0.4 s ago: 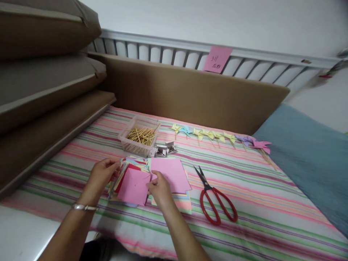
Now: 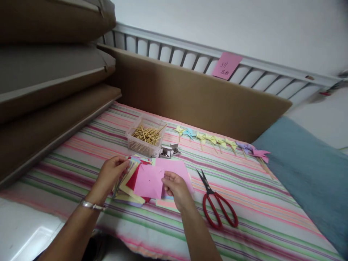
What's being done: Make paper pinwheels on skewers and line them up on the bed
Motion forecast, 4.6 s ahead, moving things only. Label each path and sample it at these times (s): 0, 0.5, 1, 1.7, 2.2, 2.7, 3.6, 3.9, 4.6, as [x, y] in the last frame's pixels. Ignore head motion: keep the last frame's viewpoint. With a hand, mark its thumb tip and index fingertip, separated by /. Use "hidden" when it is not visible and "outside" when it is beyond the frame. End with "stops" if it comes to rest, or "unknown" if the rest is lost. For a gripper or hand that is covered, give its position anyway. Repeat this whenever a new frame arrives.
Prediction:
small pink paper square with diagonal slits: [150, 181] [163, 172] [160, 174] [131, 165] [127, 152] [140, 152] [145, 157] [145, 157] [136, 151]
red-handled scissors: [214, 199] [214, 199] [214, 199] [210, 202] [165, 192] [161, 196] [162, 199] [163, 199] [173, 195]
left hand: [133, 162]/[129, 164] [151, 165]/[154, 165] [163, 174]/[162, 172] [142, 160]/[144, 157] [132, 152]/[134, 151] [140, 153]/[142, 151] [146, 158]/[146, 157] [146, 157]/[148, 155] [137, 153]/[138, 150]
right hand: [161, 179]/[162, 173] [175, 173]/[174, 168] [182, 174]/[182, 169] [212, 210]/[214, 201] [154, 200]/[155, 187] [155, 202]/[151, 198] [151, 203]/[151, 199] [151, 201]/[151, 198] [162, 195]/[163, 185]

